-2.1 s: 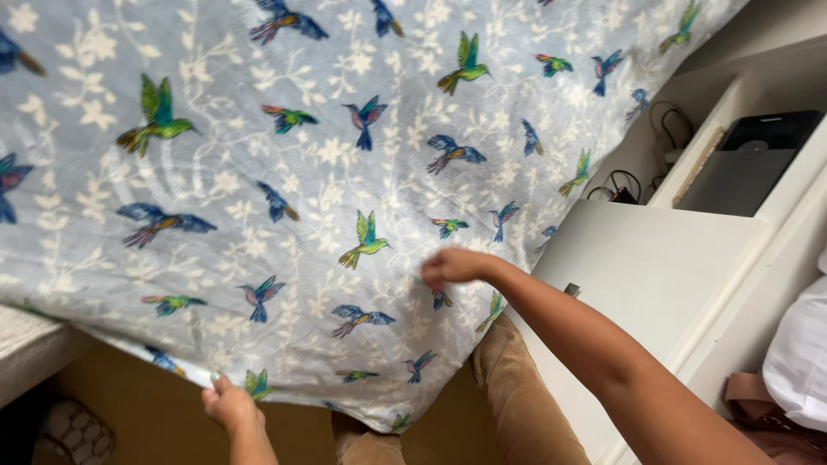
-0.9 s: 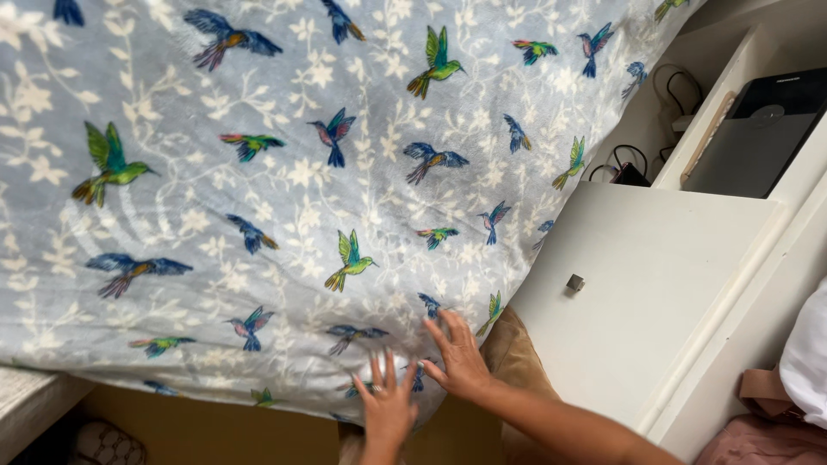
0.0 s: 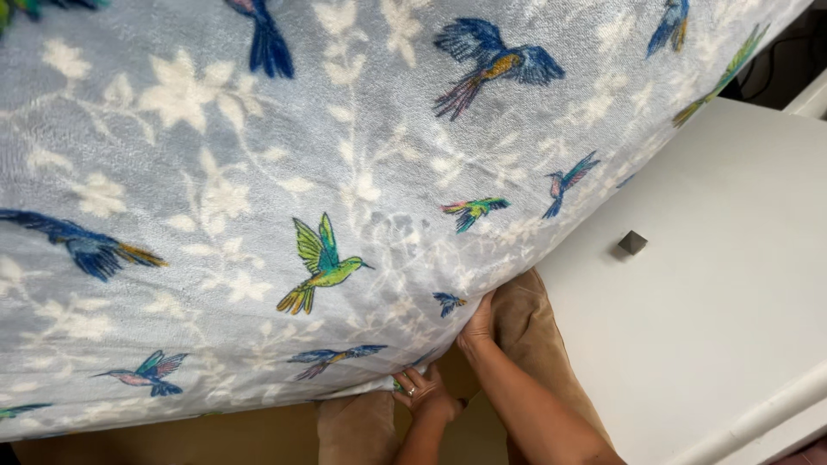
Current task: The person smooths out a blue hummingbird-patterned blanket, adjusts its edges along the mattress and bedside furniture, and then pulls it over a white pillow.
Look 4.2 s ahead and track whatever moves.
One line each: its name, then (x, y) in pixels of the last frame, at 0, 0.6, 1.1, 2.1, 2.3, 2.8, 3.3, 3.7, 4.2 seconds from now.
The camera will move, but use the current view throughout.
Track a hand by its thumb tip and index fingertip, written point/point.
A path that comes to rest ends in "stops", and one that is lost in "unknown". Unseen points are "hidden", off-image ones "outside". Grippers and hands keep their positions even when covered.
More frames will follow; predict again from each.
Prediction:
blue hummingbird-patterned blanket: (323, 174) (343, 119) (365, 93) outside outside outside outside outside outside
left hand: (468, 406)/(431, 363) (492, 254)/(476, 216) (490, 332)/(519, 302) (433, 342)/(412, 318) (447, 378)/(422, 335) (334, 373)/(324, 364) (370, 341)/(314, 372) (531, 13)/outside (637, 23)/outside
right hand: (499, 278)/(473, 267) (665, 49)/outside (671, 66)/(731, 49) (567, 306)/(554, 283) (548, 342)/(545, 318) (492, 334)/(482, 291) (610, 173)/(639, 101) outside outside

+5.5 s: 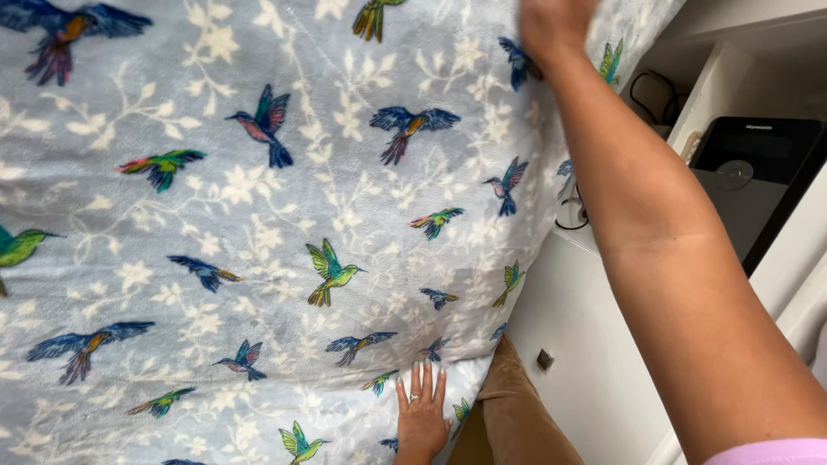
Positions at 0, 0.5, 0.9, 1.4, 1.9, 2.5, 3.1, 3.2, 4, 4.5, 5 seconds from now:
blue hummingbird-patterned blanket: (271, 213) (294, 201) (291, 215) (269, 262) (273, 345) (269, 342) (255, 351) (256, 345) (270, 353) (281, 302) (183, 382)

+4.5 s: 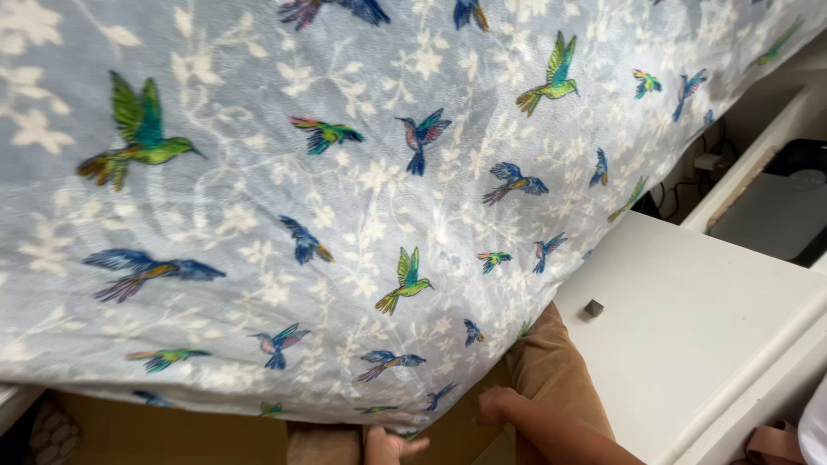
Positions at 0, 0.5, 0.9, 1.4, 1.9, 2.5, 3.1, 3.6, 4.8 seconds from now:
blue hummingbird-patterned blanket: (329, 181) (308, 134) (324, 116) (334, 141) (325, 146) (300, 187) (277, 230) (393, 289) (398, 285)
left hand: (376, 417)/(397, 428) (209, 355)/(158, 364) (398, 356)/(377, 322) (427, 405)/(421, 393) (411, 391)/(413, 398) (175, 312)/(121, 302) (150, 366)/(139, 361) (200, 431)/(191, 432) (425, 463)/(411, 429)
right hand: (470, 421)/(475, 413) (364, 256)/(336, 254) (414, 337)/(406, 355) (431, 349)/(411, 355) (418, 345)/(417, 363) (344, 273)/(331, 248) (475, 314)/(503, 299) (509, 331)/(493, 332) (488, 321)/(477, 318)

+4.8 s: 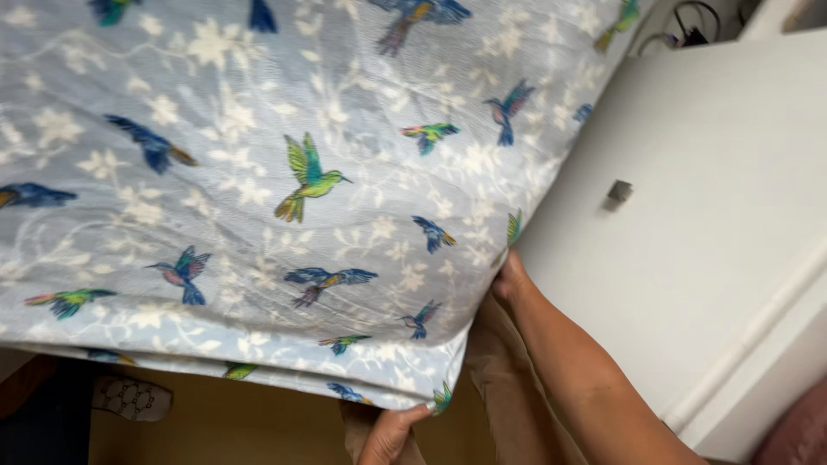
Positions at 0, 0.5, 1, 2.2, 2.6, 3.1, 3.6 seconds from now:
blue hummingbird-patterned blanket: (278, 174) (295, 202) (297, 186) (203, 101) (182, 55) outside outside
left hand: (434, 404)/(422, 371) (436, 426)/(433, 401) (405, 342)/(397, 333) (439, 456)/(437, 414) (227, 290)/(168, 239) outside/(303, 433) outside/(192, 454)
right hand: (489, 236)/(479, 236) (521, 258)/(523, 254) (523, 227)/(542, 220) (397, 343)/(389, 296) (447, 420)/(455, 393) outside/(486, 440) outside

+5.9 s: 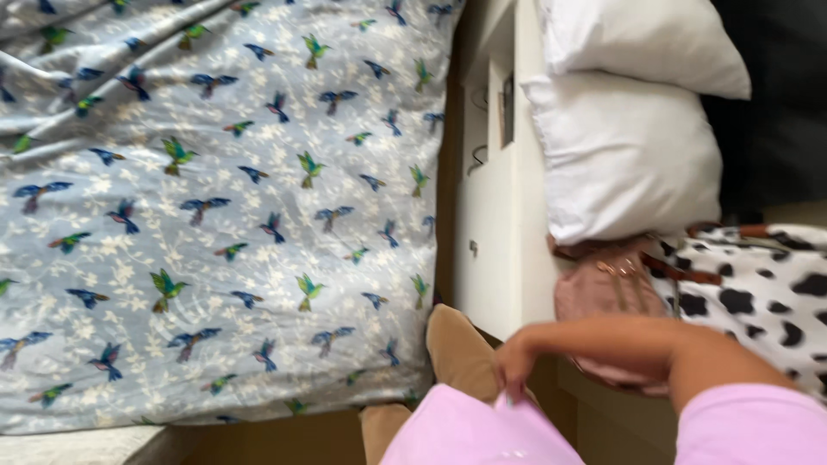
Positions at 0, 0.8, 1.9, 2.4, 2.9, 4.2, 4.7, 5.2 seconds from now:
blue hummingbird-patterned blanket: (220, 207) (265, 209) (266, 232) (209, 225) (209, 225) (209, 225) (148, 240) (145, 247)
left hand: (364, 447)/(365, 429) (381, 326)/(353, 284) (347, 352)/(349, 357) (340, 428)/(319, 427) (389, 462)/(376, 454) outside/(143, 452) unknown
right hand: (514, 401)/(518, 395) (334, 198)/(328, 181) (425, 291)/(429, 295) (426, 423)/(429, 416) outside outside (390, 414)/(393, 421) (343, 390)/(347, 398)

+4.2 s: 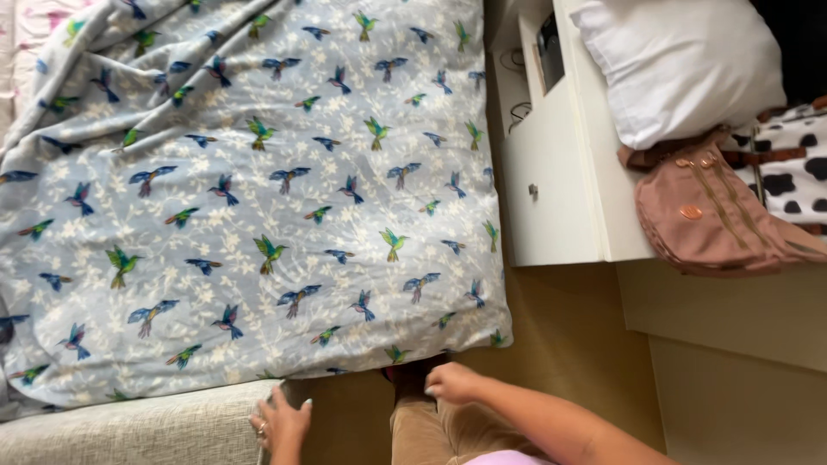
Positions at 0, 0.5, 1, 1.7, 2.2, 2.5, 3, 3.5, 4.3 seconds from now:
blue hummingbird-patterned blanket: (265, 200) (261, 176) (258, 185) (230, 188) (191, 168) stops
right hand: (431, 385)/(434, 389) (490, 329)/(494, 335) (442, 312)/(448, 319) (397, 294)/(400, 298) (338, 233)/(341, 228) (350, 266)/(350, 252) (334, 269)/(328, 269) (340, 230)/(338, 234) (223, 301)/(189, 288)

